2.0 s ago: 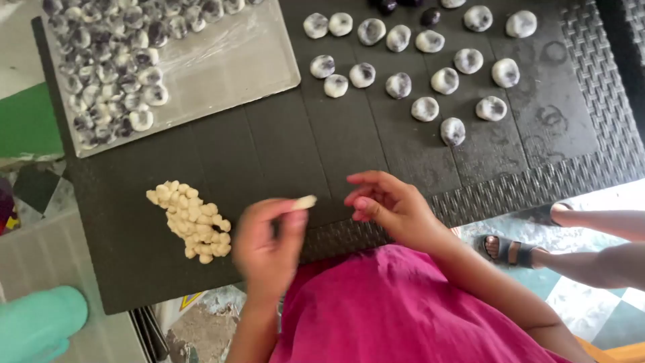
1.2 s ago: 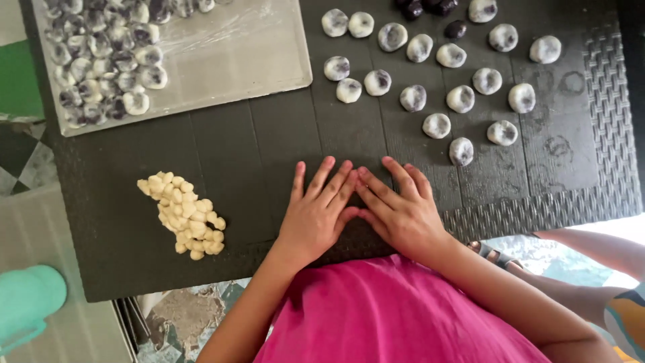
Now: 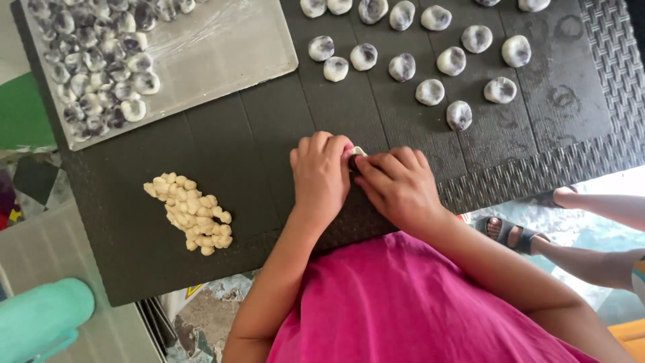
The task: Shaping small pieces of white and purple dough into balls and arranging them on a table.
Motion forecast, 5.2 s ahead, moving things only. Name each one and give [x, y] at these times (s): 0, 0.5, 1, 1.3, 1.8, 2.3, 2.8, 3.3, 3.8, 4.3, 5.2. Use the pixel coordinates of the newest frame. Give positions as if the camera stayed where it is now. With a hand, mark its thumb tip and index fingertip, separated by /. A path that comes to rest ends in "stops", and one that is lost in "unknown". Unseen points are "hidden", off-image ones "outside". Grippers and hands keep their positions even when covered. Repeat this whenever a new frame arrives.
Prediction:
white dough piece: [358, 153] [351, 167] [360, 150] [352, 171] [356, 168] [362, 168] [441, 116] [547, 48] stops
white dough piece: hidden hidden hidden hidden hidden hidden [220, 218] [351, 183] [351, 175] [351, 168] [350, 165]
left hand: [349, 154]/[346, 154] [349, 169]/[349, 158] [374, 157]/[362, 136] [356, 178]/[352, 168] [349, 171]/[343, 156] [229, 217]/[222, 207] [214, 225]/[221, 212] [355, 193]/[345, 173] [340, 174]/[333, 144] [362, 209]/[349, 165] [346, 162]/[342, 163]
right hand: [359, 179]/[359, 168] [346, 183]/[345, 153] [368, 145]/[365, 144] [358, 167]/[351, 162] [346, 159]/[350, 143] [362, 172]/[354, 146] [383, 155]/[373, 153] [355, 188]/[346, 162] [343, 167]/[342, 158] [441, 38]/[428, 35] [361, 185]/[355, 176]

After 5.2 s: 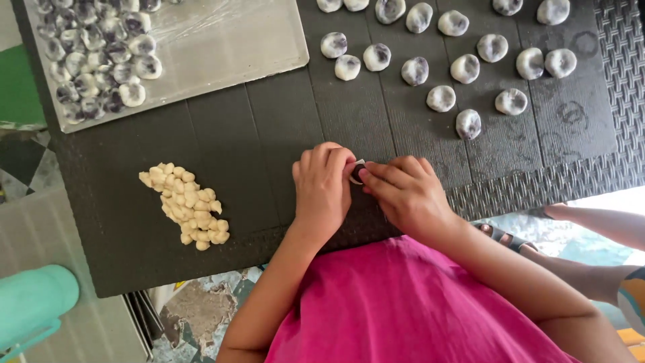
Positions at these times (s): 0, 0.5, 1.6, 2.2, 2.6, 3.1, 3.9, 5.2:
white dough piece: [358, 167] [353, 186] [358, 171] [359, 172] [358, 181] [560, 95] stops
white dough piece: hidden hidden hidden hidden [212, 207] [255, 201] [357, 161] [353, 168]
purple dough piece: [358, 174] [360, 190] hidden hidden hidden hidden hidden hidden
left hand: [353, 164]/[349, 165] [349, 192]/[343, 178] [354, 175]/[351, 166] [230, 212]/[222, 211] [213, 210]/[208, 203] [249, 209]/[238, 198] [367, 204]/[352, 156] [364, 208]/[360, 170]
right hand: [368, 188]/[362, 179] [348, 207]/[349, 177] [361, 171]/[357, 156] [361, 181]/[352, 146] [367, 178]/[365, 174] [479, 152]/[464, 140] [358, 194]/[354, 163] outside

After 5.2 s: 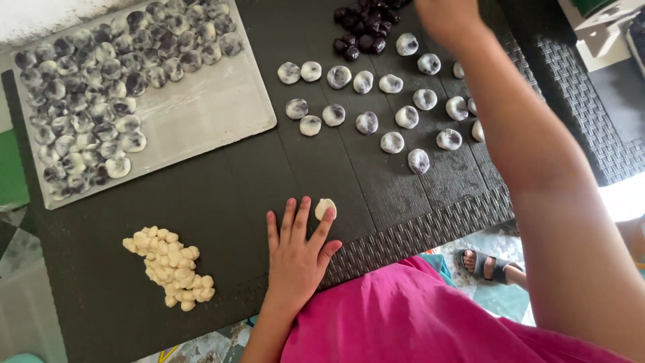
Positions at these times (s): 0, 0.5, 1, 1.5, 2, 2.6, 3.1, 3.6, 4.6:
white dough piece: [326, 209] [327, 205] [320, 221] [321, 203] [318, 208] [328, 212] [326, 215] [469, 151] [459, 156]
white dough piece: hidden hidden hidden hidden hidden hidden hidden [198, 243] [328, 199]
left hand: [340, 244]/[332, 210] [324, 205]/[320, 204] [315, 221]/[318, 210] [334, 217]/[318, 195] [321, 214]/[319, 207] [218, 231]/[217, 229] [200, 257]/[190, 250] [193, 245]/[199, 243] [294, 216]/[301, 197]
right hand: [404, 19]/outside [330, 222]/[329, 213] [319, 224]/[315, 214] [329, 200]/[329, 196] [327, 203]/[314, 193] [331, 220]/[320, 183] [330, 216]/[326, 201] [448, 175]/[461, 161] [327, 204]/[326, 191]

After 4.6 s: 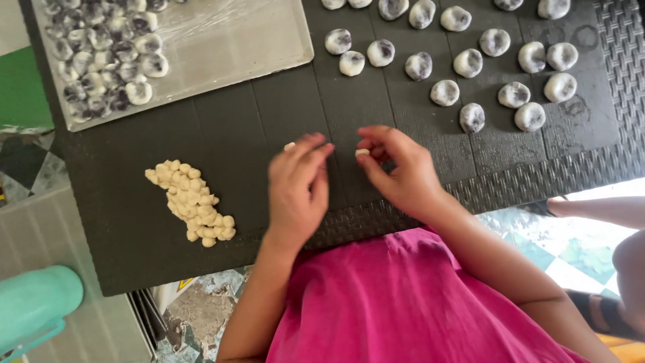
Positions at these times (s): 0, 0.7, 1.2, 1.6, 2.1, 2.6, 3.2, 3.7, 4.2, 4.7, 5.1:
white dough piece: [362, 152] [368, 159] [364, 161] [368, 156] [361, 172] [361, 168] [361, 162] [362, 169] [364, 172] [395, 177] [256, 121]
left hand: [323, 166]/[333, 146] [370, 196]/[363, 162] [373, 194]/[370, 166] [361, 161]/[359, 159] [360, 176]/[361, 163] [378, 172]/[373, 154] [361, 170]/[360, 159] [325, 166]/[330, 152] [340, 168]/[344, 159] [406, 197]/[395, 177] [249, 122]/[238, 107]
right hand: [360, 157]/[361, 143] [464, 20]/[466, 17] [454, 15]/outside [364, 181]/[366, 171] [362, 175]/[363, 162] [376, 168]/[378, 158] [370, 166]/[363, 151] [359, 173]/[354, 135] [358, 176]/[357, 148] [424, 169]/[404, 155] [374, 180]/[370, 157]

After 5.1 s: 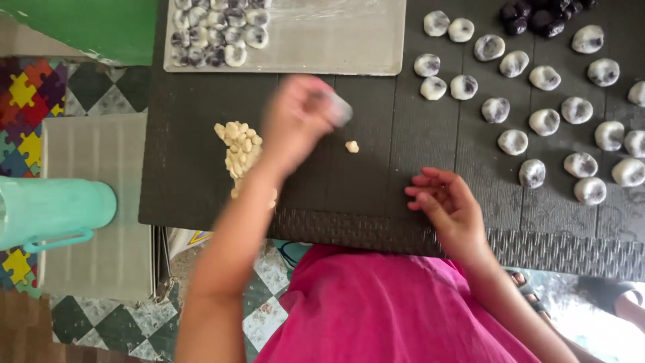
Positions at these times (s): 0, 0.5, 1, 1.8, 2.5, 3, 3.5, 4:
white dough piece: [338, 109] [255, 54] [256, 57] stops
white dough piece: [352, 147] [352, 147] [352, 147] [352, 147] [431, 203] [473, 211] hidden hidden
left hand: [331, 107]/[326, 92] [259, 54]/[255, 44] [268, 59]/[259, 40] [287, 79]/[273, 35] [411, 218]/[429, 195] [407, 210]/[417, 200] stops
right hand: [423, 196]/[425, 174] [418, 200]/[424, 178] [418, 199]/[425, 177] [419, 197]/[426, 177] [431, 211]/[434, 195] [463, 206]/[480, 202] [469, 213]/[483, 211] [465, 206]/[474, 201]

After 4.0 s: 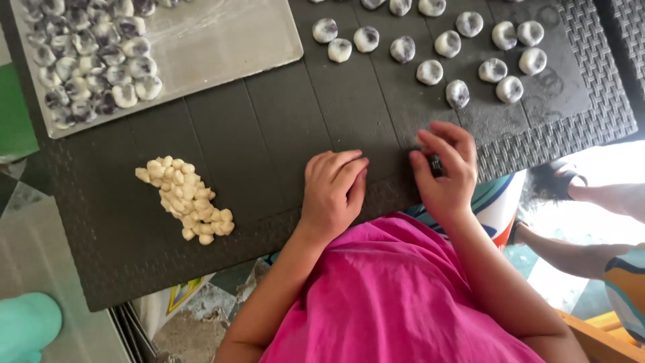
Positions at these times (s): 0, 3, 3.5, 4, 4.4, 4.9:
purple dough piece: hidden hidden hidden hidden [426, 123] [451, 109]
left hand: [365, 172]/[368, 162] [369, 181]/[362, 144] [371, 185]/[366, 148] [365, 180]/[360, 151] [365, 177]/[363, 149] [371, 185]/[366, 148]
right hand: [414, 150]/[420, 141] [390, 120]/[379, 90] unknown

